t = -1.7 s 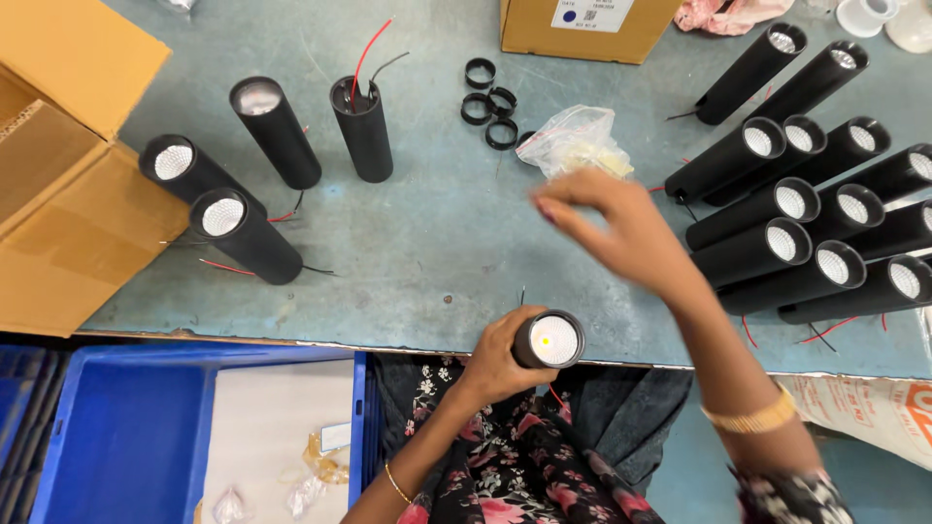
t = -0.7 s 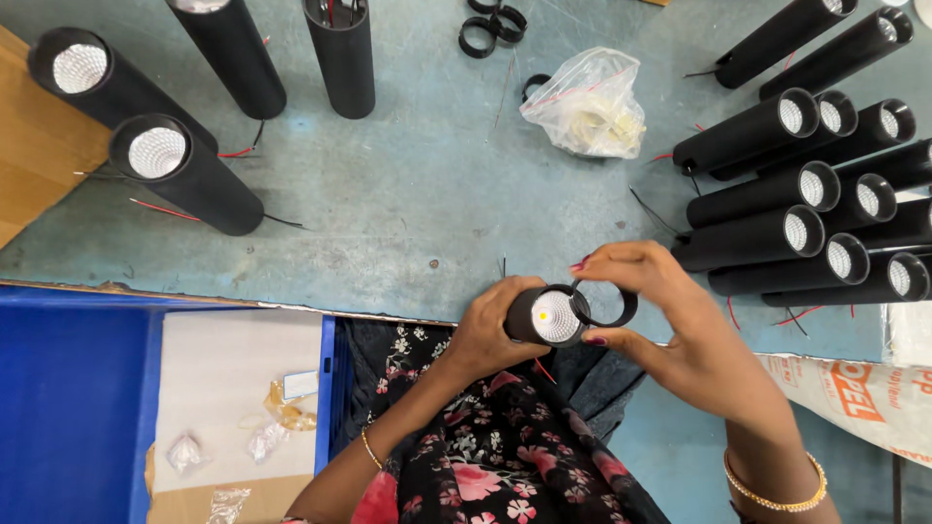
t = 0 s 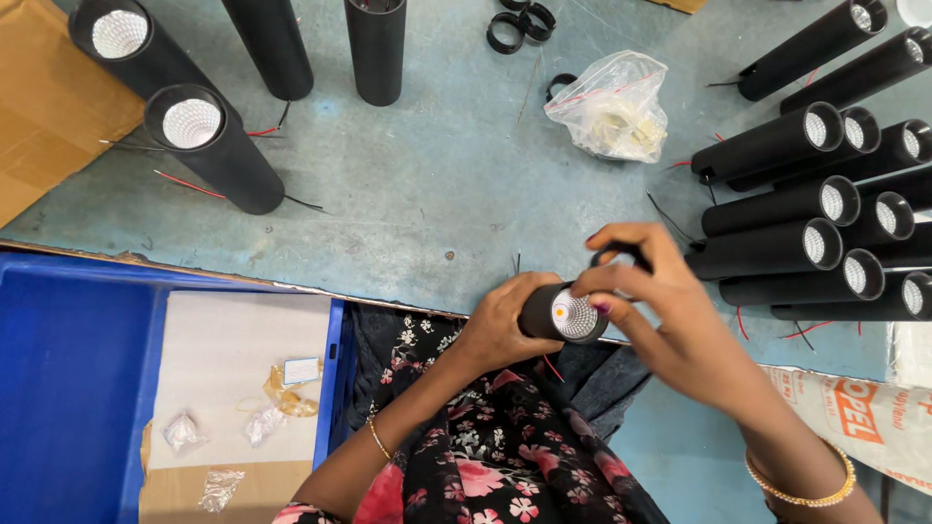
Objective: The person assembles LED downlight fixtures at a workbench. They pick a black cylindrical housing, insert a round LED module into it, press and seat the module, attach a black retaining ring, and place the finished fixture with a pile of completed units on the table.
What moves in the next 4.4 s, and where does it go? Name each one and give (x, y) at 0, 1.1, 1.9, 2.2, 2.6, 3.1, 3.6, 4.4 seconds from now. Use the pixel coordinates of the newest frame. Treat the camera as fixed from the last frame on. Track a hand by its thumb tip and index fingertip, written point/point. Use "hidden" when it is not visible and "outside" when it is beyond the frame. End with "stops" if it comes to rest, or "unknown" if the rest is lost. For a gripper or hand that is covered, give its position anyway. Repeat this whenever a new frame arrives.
black retaining ring: (620, 266) (597, 291) (582, 310) (578, 308) (577, 311) (577, 318) (574, 310) (580, 308)
left hand: (559, 344)/(556, 282) (563, 347)/(560, 282) (566, 346)/(562, 285) (569, 345)/(564, 282) (571, 344)/(565, 284) (570, 346)/(562, 286) (566, 342)/(564, 284) (584, 311)/(570, 297)
right hand: (599, 307)/(580, 289) (595, 348)/(568, 290) (576, 353)/(582, 280) (573, 351)/(585, 280) (573, 352)/(591, 280) (568, 363)/(585, 292) (598, 351)/(587, 281) (601, 342)/(593, 276)

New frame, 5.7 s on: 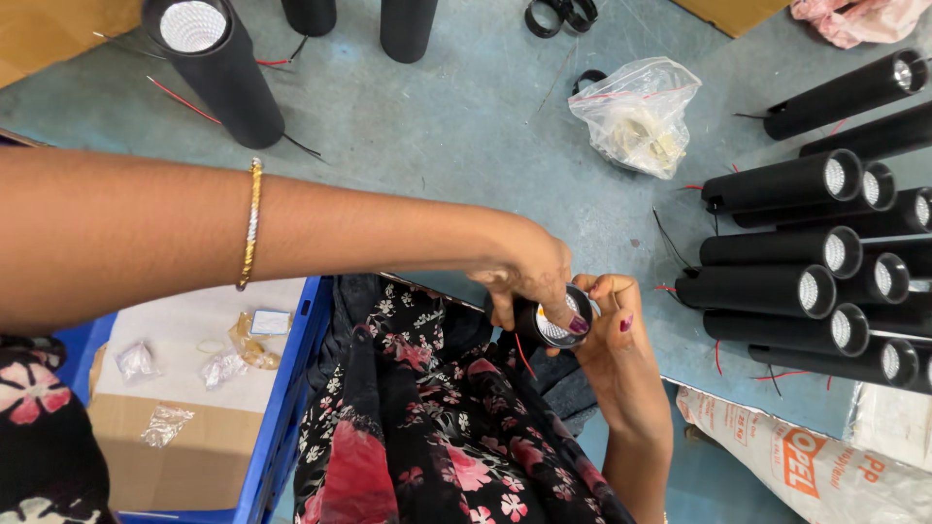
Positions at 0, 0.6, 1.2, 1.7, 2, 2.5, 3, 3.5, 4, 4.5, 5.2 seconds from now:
black cylindrical light housing: (550, 316) (564, 320) (566, 326) (552, 291) (554, 299) (564, 302) (562, 298) (556, 296) (552, 281) (528, 284) hidden
black retaining ring: (562, 316) (573, 320) (575, 326) (564, 287) (569, 298) (575, 300) (576, 297) (573, 295) (573, 280) hidden hidden
left hand: (557, 336)/(545, 322) (559, 318)/(549, 308) (566, 326)/(554, 309) (563, 300)/(566, 290) (565, 315)/(555, 300) (566, 299)/(556, 305) (576, 302)/(583, 292) (562, 311)/(581, 270) (558, 325)/(563, 259) (553, 323)/(533, 258) (639, 313)/(604, 283)
right hand: (628, 317)/(593, 293) (609, 322)/(599, 295) (582, 333)/(618, 284) (574, 321)/(602, 283) (585, 323)/(602, 286) (586, 321)/(622, 271) (589, 318)/(625, 278) (584, 320)/(625, 284) (611, 287)/(611, 278) (520, 246)/(511, 213) (494, 266)/(489, 251)

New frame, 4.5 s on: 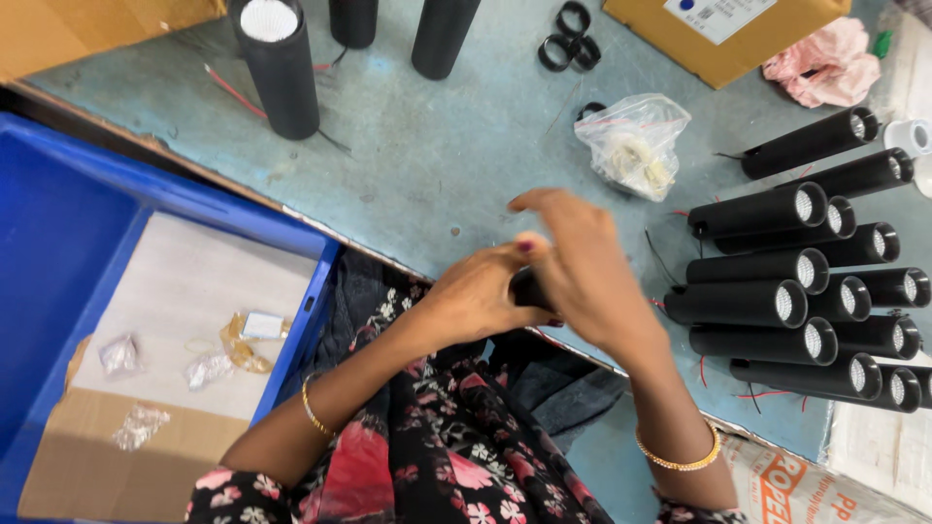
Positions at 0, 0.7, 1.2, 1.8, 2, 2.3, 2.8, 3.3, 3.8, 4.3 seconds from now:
black cylindrical light housing: (530, 287) hidden hidden hidden hidden (537, 291) (542, 299) (545, 312) (546, 296) (551, 301)
left hand: (553, 324)/(535, 264) (636, 315)/(601, 290) (561, 287)/(504, 285) (591, 348)/(574, 332) (602, 331)/(599, 316) (544, 324)/(521, 222) (537, 334)/(546, 270) (555, 331)/(560, 303) (554, 301)/(572, 297) (563, 304)/(573, 288)
right hand: (531, 240)/(523, 211) (496, 272)/(491, 259) (480, 317)/(483, 299) (482, 311)/(494, 264) (494, 272)/(503, 228) (571, 236)/(552, 211) (564, 311)/(568, 258) (563, 331)/(589, 246) (570, 304)/(562, 257) (576, 309)/(592, 258)

